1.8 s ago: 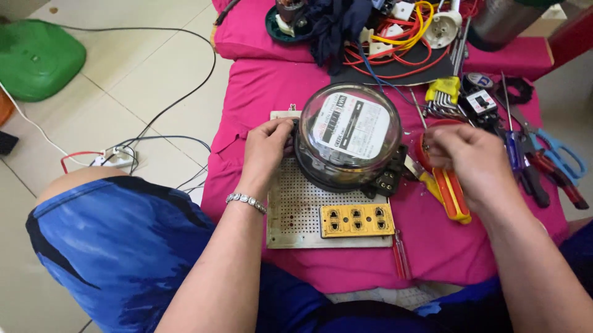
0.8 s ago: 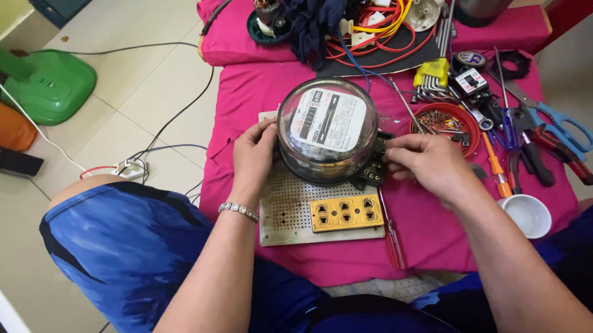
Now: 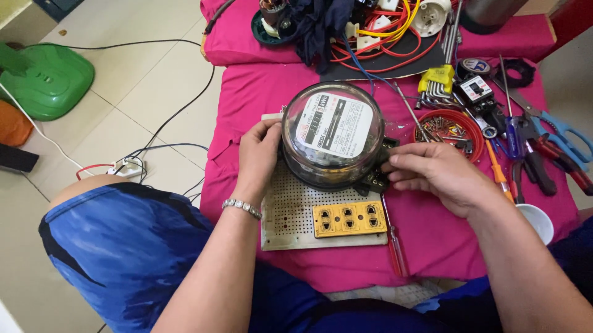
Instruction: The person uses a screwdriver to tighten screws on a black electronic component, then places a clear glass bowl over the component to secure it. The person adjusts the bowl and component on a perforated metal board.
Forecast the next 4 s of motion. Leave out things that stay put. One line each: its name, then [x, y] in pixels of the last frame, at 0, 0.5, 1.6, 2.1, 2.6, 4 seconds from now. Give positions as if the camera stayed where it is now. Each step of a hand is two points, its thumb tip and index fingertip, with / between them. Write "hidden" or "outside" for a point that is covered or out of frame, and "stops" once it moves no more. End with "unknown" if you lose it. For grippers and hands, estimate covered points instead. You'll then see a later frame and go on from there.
left hand: [278, 128]/[286, 125] [279, 156]/[283, 152] [279, 171]/[284, 163] [299, 183]/[286, 159] [294, 175]/[286, 158] [278, 123]/[281, 124]
right hand: [397, 159]/[388, 157] [387, 131]/[385, 124] [372, 112]/[371, 114] [379, 104]/[375, 104] [370, 97]/[365, 92] [404, 165]/[403, 160]

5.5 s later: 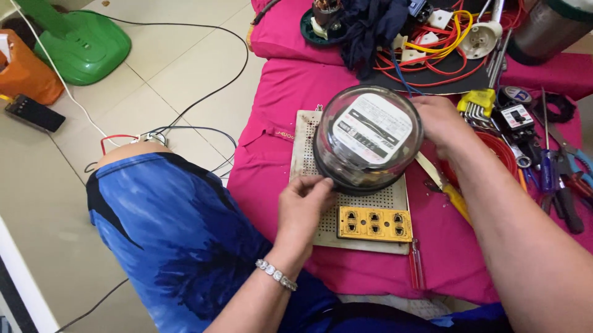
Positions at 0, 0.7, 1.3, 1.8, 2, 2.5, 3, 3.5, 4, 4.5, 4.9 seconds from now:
left hand: [327, 181]/[324, 180] [327, 182]/[320, 175] [314, 174]/[325, 181] [319, 177]/[324, 186] [322, 180]/[325, 186] [323, 179]/[325, 186] [330, 181]/[327, 184] [330, 182]/[327, 184] [309, 171]/[325, 180] [321, 186]/[326, 179] [325, 194]/[326, 177]
right hand: [403, 103]/[401, 102] [347, 178]/[360, 85] [386, 139]/[416, 87] [371, 169]/[402, 100] [371, 171]/[401, 99] [374, 170]/[404, 100] [397, 156]/[426, 93] [473, 158]/[479, 159] [499, 140]/[500, 135] [363, 187]/[362, 173] [351, 178]/[352, 170]

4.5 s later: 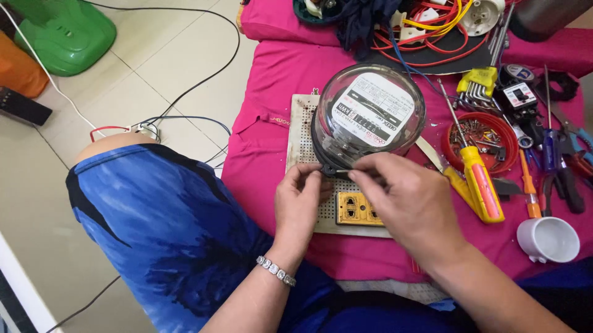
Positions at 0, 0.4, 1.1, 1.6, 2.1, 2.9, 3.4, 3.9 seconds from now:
small metal screw: [341, 171] [333, 169] [325, 169] hidden hidden hidden hidden hidden
left hand: [316, 176]/[322, 169] [321, 185]/[321, 167] [318, 185]/[319, 166] [327, 188]/[321, 163] [340, 173]/[331, 168] [338, 172]/[334, 166] [338, 172]/[334, 164] [343, 173]/[331, 160]
right hand: [358, 178]/[356, 164] [345, 168]/[347, 160] [336, 172]/[337, 163] [347, 181]/[337, 166] [375, 191]/[365, 182] stops

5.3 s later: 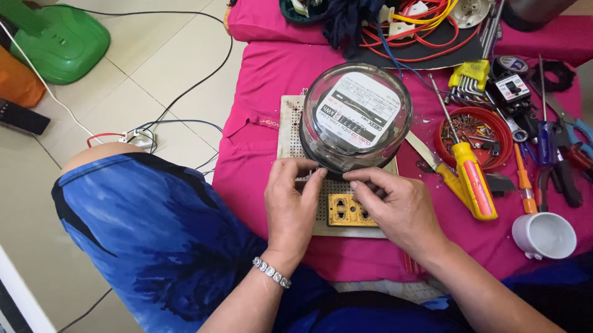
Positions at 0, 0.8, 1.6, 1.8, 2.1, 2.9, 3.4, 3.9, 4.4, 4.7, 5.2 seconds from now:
electric meter with clear glass dome: [355, 118] [356, 118] [355, 119] [355, 119] [355, 118] [355, 123] [339, 109] [339, 113] [337, 132] stops
left hand: [324, 172]/[316, 167] [326, 173]/[315, 165] [331, 176]/[310, 161] [326, 176]/[318, 164] [326, 175]/[318, 163] [329, 185]/[298, 140] [294, 153]/[289, 117] [295, 154]/[294, 126] [278, 153]/[296, 128] [280, 147]/[291, 119] [285, 135]/[295, 118]
right hand: [361, 190]/[348, 181] [360, 189]/[346, 179] [359, 189]/[347, 181] [359, 189]/[347, 181] [359, 189]/[347, 180] [414, 86]/[404, 91] [411, 113]/[407, 106] [393, 120]/[396, 116] [391, 167]/[405, 164] [415, 137]/[412, 146] [400, 148]/[405, 144]

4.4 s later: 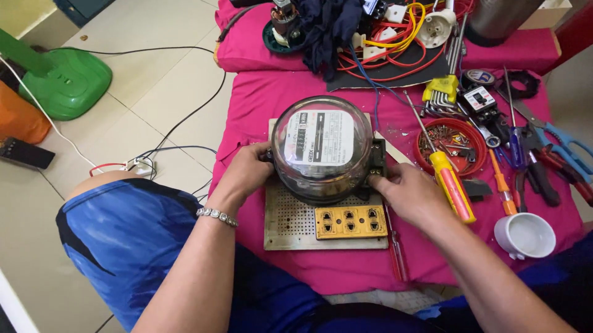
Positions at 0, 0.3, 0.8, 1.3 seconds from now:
left hand: [269, 172]/[284, 148] [269, 167]/[279, 139] [272, 155]/[281, 139] [271, 156]/[279, 140]
right hand: [376, 178]/[391, 175] [394, 149]/[395, 157] [381, 160]/[388, 156] [379, 157]/[390, 147]

